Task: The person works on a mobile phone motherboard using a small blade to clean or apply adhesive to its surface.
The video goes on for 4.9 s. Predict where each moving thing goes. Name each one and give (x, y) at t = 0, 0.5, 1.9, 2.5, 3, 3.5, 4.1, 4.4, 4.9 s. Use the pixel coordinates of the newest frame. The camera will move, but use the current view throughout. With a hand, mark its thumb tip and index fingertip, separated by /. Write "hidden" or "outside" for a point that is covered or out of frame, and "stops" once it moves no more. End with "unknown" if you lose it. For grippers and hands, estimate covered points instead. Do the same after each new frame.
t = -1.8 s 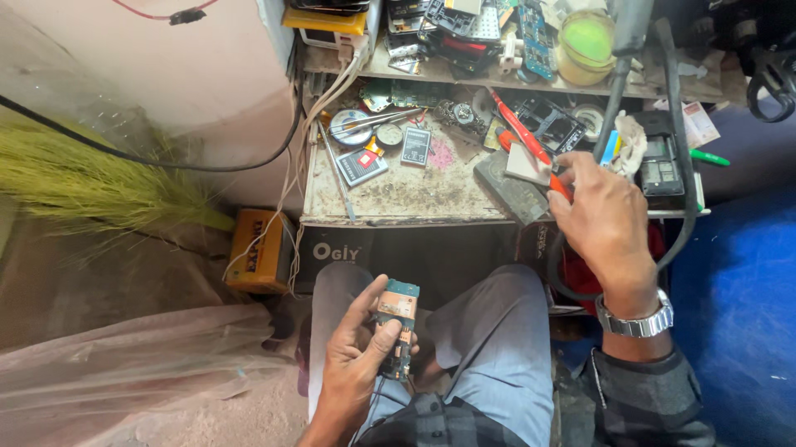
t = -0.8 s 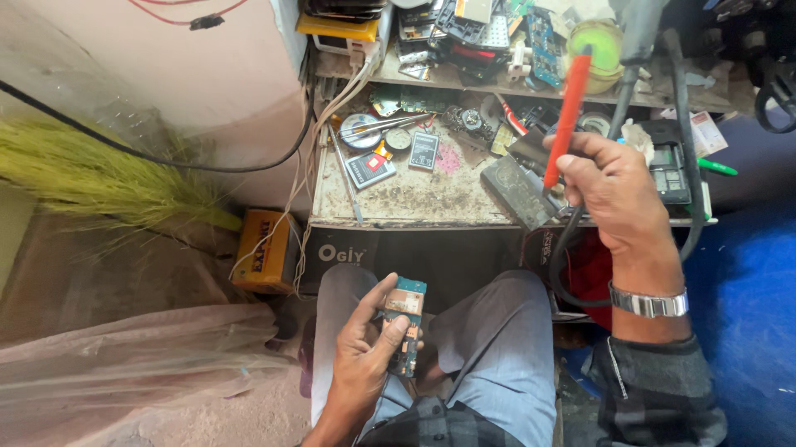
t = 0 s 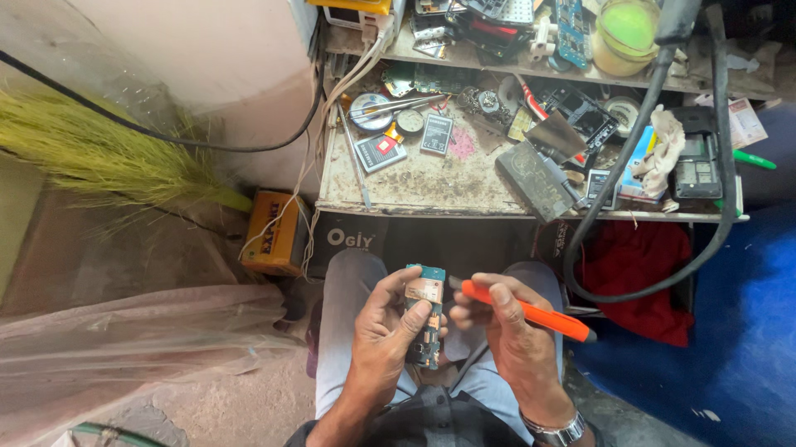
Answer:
orange utility knife: (525, 312) (523, 326) (520, 324) (515, 308) (494, 341) (472, 328) (467, 333) (468, 326) (470, 322)
left hand: (425, 307)/(419, 271) (424, 307)/(419, 271) (425, 309)/(421, 275) (428, 314)/(426, 279) (426, 311)/(419, 269) (425, 314)/(403, 265) (418, 308)/(398, 266) (418, 307)/(394, 264) (417, 309)/(402, 271)
right hand: (501, 291)/(476, 279) (483, 308)/(472, 279) (475, 309)/(462, 286) (486, 300)/(466, 283) (459, 315)/(461, 281) (443, 311)/(453, 287) (437, 308)/(443, 281) (436, 309)/(443, 283) (433, 308)/(446, 287)

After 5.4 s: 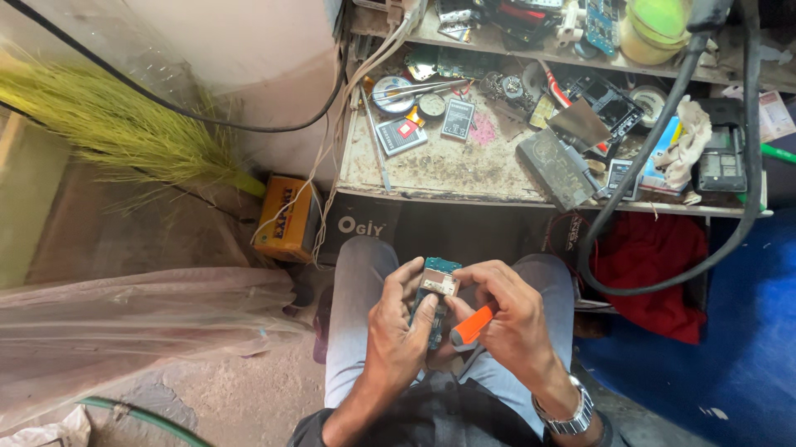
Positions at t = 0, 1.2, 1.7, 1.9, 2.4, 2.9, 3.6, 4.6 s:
blue phone motherboard: (434, 305) (436, 307) (428, 314) (430, 314) (439, 318) (439, 320) stops
orange utility knife: (478, 323) (494, 281) (465, 312) (465, 320) (485, 310) (483, 308) (479, 308) (473, 322)
small silver shield cover: (439, 282) (448, 293) (441, 292) (440, 290) (444, 293) (443, 295) (442, 298) (443, 302)
left hand: (431, 297)/(419, 262) (433, 298)/(437, 285) (423, 296)/(433, 293) (423, 294)/(433, 294) (434, 313)/(432, 273) (436, 313)/(435, 274) (435, 314)/(433, 278) (431, 313)/(434, 285)
right hand: (449, 299)/(458, 275) (466, 302)/(462, 284) (460, 319)/(454, 279) (457, 320)/(457, 280) (458, 313)/(463, 284) (458, 314)/(460, 282) (456, 317)/(460, 286) (459, 329)/(459, 291)

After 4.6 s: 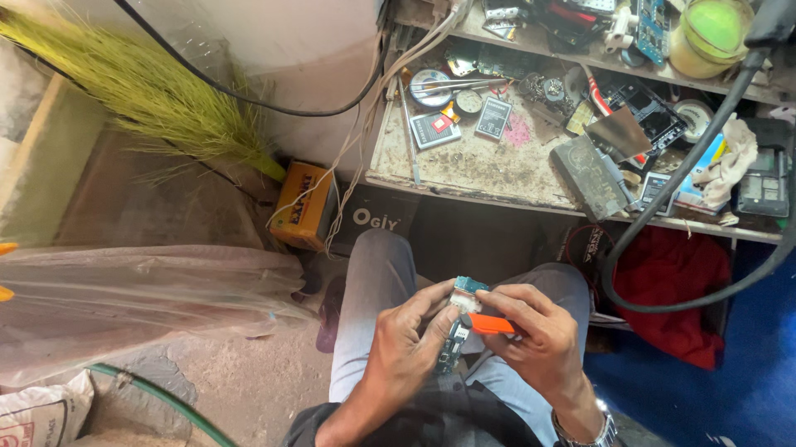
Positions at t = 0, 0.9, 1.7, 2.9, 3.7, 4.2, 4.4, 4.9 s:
orange utility knife: (494, 324) (496, 343) (487, 356) (481, 356) (496, 310) (509, 308) (509, 298) (506, 299)
left hand: (454, 311)/(458, 283) (456, 316)/(458, 284) (456, 320)/(459, 290) (456, 320)/(460, 294) (447, 305)/(442, 284) (448, 302)/(440, 281) (448, 303)/(441, 281) (451, 304)/(445, 286)
right hand: (479, 330)/(483, 292) (474, 325)/(487, 293) (478, 329)/(489, 299) (476, 333)/(488, 300) (472, 316)/(479, 301) stops

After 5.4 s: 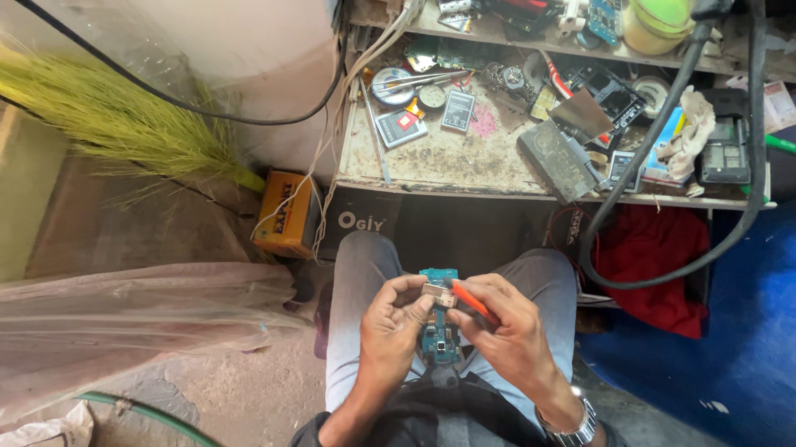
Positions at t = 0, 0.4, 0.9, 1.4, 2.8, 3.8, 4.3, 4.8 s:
blue phone motherboard: (439, 317) (441, 321) (444, 327) (446, 328) (449, 332) (447, 332) (447, 335) (441, 333)
orange utility knife: (473, 302) (480, 313) (485, 311) (490, 321) (488, 331) (477, 353) (510, 292) (492, 342)
small silver shield cover: (439, 294) (446, 295) (450, 304) (454, 307) (455, 313) (447, 315) (450, 317) (443, 313)
left hand: (427, 300)/(426, 281) (431, 310)/(423, 273) (439, 319)/(435, 282) (439, 320)/(437, 286) (441, 326)/(437, 291) (433, 327)/(433, 295) (434, 330)/(434, 296) (428, 325)/(423, 290)
right hand: (453, 315)/(455, 285) (467, 315)/(468, 284) (469, 321)/(470, 290) (472, 324)/(473, 294) (470, 335)/(474, 300) (462, 329)/(470, 301) (469, 321)/(469, 316) (460, 333)/(476, 295)

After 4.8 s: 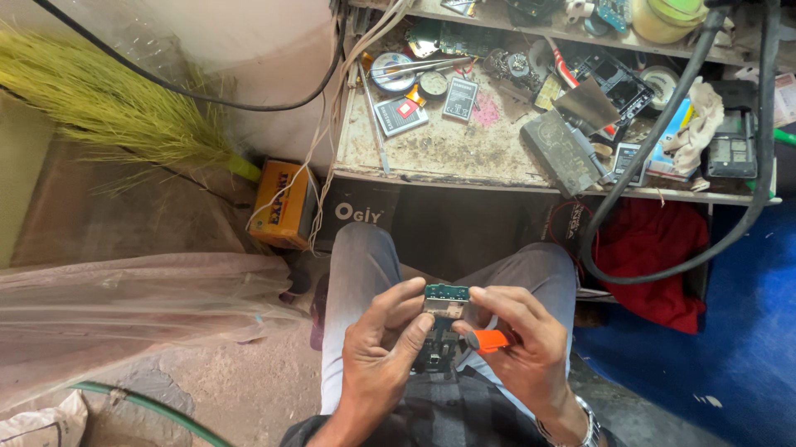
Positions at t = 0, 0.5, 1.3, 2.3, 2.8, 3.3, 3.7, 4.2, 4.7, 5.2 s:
orange utility knife: (493, 339) (494, 331) (502, 310) (498, 324) (497, 322) (501, 321) (494, 312) (481, 308) (477, 305) (481, 311)

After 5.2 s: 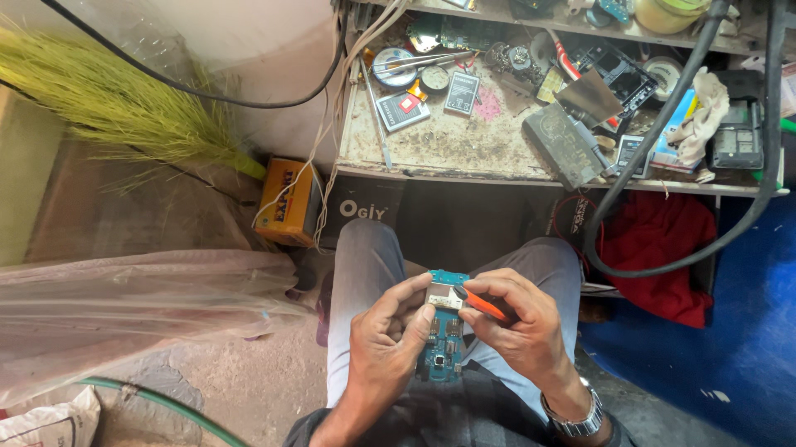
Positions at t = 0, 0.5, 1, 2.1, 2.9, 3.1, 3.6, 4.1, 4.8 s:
orange utility knife: (483, 304) (499, 313) (500, 317) (501, 325) (497, 336) (493, 344) (495, 332) (503, 285) (493, 281)
small silver shield cover: (445, 297) (449, 301) (450, 302) (451, 304) (450, 308) (449, 311) stops
left hand: (431, 312)/(428, 276) (435, 320)/(427, 276) (434, 319)/(431, 277) (437, 320)/(432, 280) (434, 320)/(431, 284) (433, 324)/(430, 288) (430, 325)/(426, 290) (430, 323)/(428, 288) (428, 318)/(408, 271)
right hand: (461, 316)/(469, 287) (465, 320)/(474, 291) (465, 323)/(476, 292) (464, 324)/(478, 293) (463, 328)/(475, 298) (462, 331)/(477, 300) (463, 335)/(482, 290) (469, 319)/(467, 313) (464, 313)/(461, 308)

